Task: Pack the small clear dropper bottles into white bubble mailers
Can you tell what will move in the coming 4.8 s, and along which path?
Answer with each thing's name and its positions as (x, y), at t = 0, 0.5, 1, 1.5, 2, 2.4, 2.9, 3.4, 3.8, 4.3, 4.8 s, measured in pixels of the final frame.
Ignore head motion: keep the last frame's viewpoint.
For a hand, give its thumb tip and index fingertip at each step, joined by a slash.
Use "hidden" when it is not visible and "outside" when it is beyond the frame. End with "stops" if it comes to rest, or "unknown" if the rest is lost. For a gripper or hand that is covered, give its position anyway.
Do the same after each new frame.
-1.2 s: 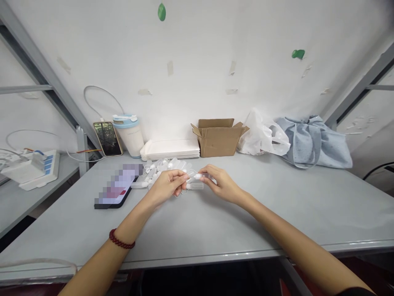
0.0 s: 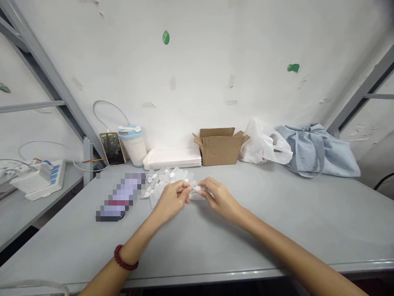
white bubble mailer: (174, 154) (174, 154) (174, 154) (174, 154) (174, 154) (174, 154) (174, 154) (180, 155) (173, 155) (173, 166) (191, 167)
left hand: (194, 188)/(193, 195) (197, 191)/(200, 191) (199, 193)/(203, 200) (200, 195)/(204, 203) (199, 194)/(201, 204) (198, 192)/(199, 203) (172, 159)/(173, 160) (177, 160)/(177, 163) (167, 162)/(171, 164) (178, 172)/(187, 172) (163, 166)/(164, 162)
right hand: (201, 191)/(197, 189) (198, 204)/(192, 202) (197, 209)/(195, 210) (197, 211)/(193, 210) (194, 213)/(187, 207) (193, 213)/(185, 206) (194, 211)/(188, 207) (198, 205)/(195, 203) (205, 188)/(201, 184) (211, 182)/(199, 172) (223, 172)/(216, 175)

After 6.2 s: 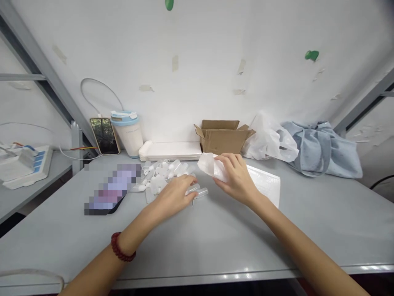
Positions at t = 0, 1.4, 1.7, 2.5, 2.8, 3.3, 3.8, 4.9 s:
white bubble mailer: (247, 179) (243, 186) (242, 184) (245, 181) (244, 184) (243, 185) (243, 185) (247, 191)
small clear dropper bottle: (198, 193) (186, 172) (195, 181) hidden hidden hidden hidden hidden
small clear dropper bottle: hidden hidden hidden (182, 166) (188, 171) (192, 176) (193, 180) hidden
left hand: (196, 191)/(197, 184) (189, 171)/(189, 172) (195, 177)/(197, 183) (186, 164)/(183, 167) (192, 167)/(192, 169) (194, 170)/(196, 179) (190, 181)/(195, 177) (198, 196)/(204, 193)
right hand: (216, 177)/(214, 161) (209, 185)/(207, 165) (211, 182)/(205, 166) (214, 178)/(211, 162) (210, 181)/(207, 163) (210, 181)/(207, 165) (211, 183)/(207, 169) (213, 193)/(204, 186)

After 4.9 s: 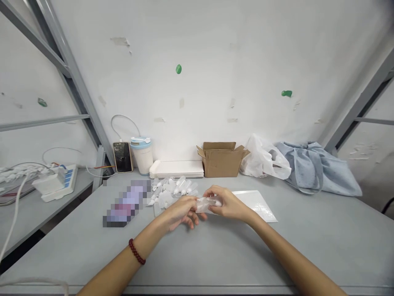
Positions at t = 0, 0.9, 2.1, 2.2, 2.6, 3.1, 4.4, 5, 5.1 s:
white bubble mailer: (241, 204) (230, 201) (236, 197) (236, 196) (236, 195) (237, 194) (228, 205) (222, 194) (222, 194)
left hand: (199, 209)/(205, 207) (202, 201)/(198, 198) (193, 180)/(195, 178) (192, 179)/(195, 179) (194, 185)/(197, 182) (193, 191)/(195, 187) (202, 209)/(199, 210) (198, 192)/(198, 195) (198, 190)/(197, 198)
right hand: (213, 207)/(205, 200) (215, 214)/(204, 190) (218, 199)/(210, 184) (218, 198)/(210, 183) (218, 198)/(211, 182) (221, 199)/(211, 184) (210, 215)/(197, 199) (208, 198)/(200, 188) (207, 199)/(199, 193)

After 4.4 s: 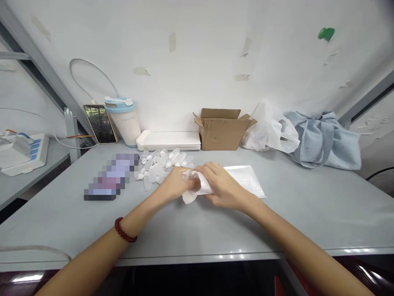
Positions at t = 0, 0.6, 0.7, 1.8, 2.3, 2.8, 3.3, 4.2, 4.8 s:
white bubble mailer: (229, 180) (221, 168) (222, 169) (232, 161) (233, 158) (233, 158) (229, 156) stops
white bubble mailer: (170, 138) (170, 138) (170, 138) (170, 138) (170, 138) (171, 137) (163, 136) (207, 160) (230, 180)
left hand: (199, 184)/(196, 186) (194, 166)/(194, 169) (194, 164)/(193, 173) (209, 164)/(210, 164) (183, 147)/(185, 140) (172, 142)/(173, 146) (172, 143)/(175, 147) (178, 156)/(180, 152) (199, 181)/(186, 193)
right hand: (208, 190)/(193, 174) (206, 173)/(196, 162) (204, 174)/(195, 167) (212, 164)/(210, 153) (203, 169)/(204, 155) (204, 168)/(204, 155) (206, 166)/(214, 143) (211, 176)/(209, 170) (206, 198)/(202, 170)

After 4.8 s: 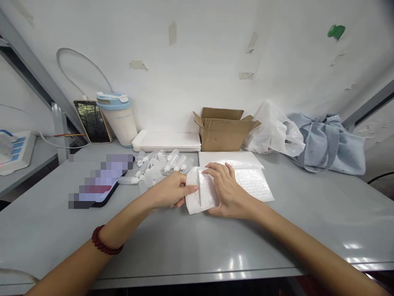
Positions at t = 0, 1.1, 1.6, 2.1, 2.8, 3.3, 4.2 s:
white bubble mailer: (233, 187) (244, 186) (243, 186) (248, 182) (246, 188) (248, 195) (245, 200)
small clear dropper bottle: hidden (187, 171) (187, 172) (187, 167) (185, 178) (195, 179) (193, 198)
left hand: (198, 187)/(184, 201) (177, 178)/(176, 185) (177, 183)/(176, 189) (185, 174)/(180, 180) (186, 172)/(183, 176) (194, 170)/(187, 178) (192, 188)/(191, 201)
right hand: (206, 206)/(202, 175) (208, 184)/(208, 166) (209, 187)/(208, 166) (216, 183)/(211, 165) (217, 190)/(206, 171) (214, 193)/(204, 174) (204, 202)/(197, 182)

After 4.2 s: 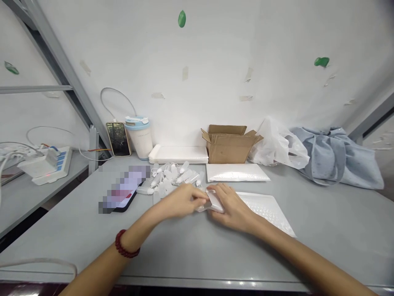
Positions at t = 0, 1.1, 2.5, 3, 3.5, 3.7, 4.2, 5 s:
white bubble mailer: (251, 210) (250, 205) (252, 205) (253, 201) (253, 201) (258, 211) (255, 211) (248, 212)
small clear dropper bottle: hidden hidden (197, 177) (198, 176) (204, 183) (213, 194) hidden hidden
left hand: (202, 197)/(201, 208) (197, 197)/(198, 198) (193, 182)/(199, 174) (202, 177)/(197, 170) (205, 187)/(205, 179) (212, 200)/(215, 195) (209, 200)/(212, 212) (207, 206)/(212, 207)
right hand: (213, 211)/(206, 192) (219, 208)/(213, 180) (218, 212)/(213, 178) (222, 199)/(222, 168) (221, 200)/(221, 170) (217, 205)/(216, 176) (214, 212)/(211, 181) (213, 225)/(206, 185)

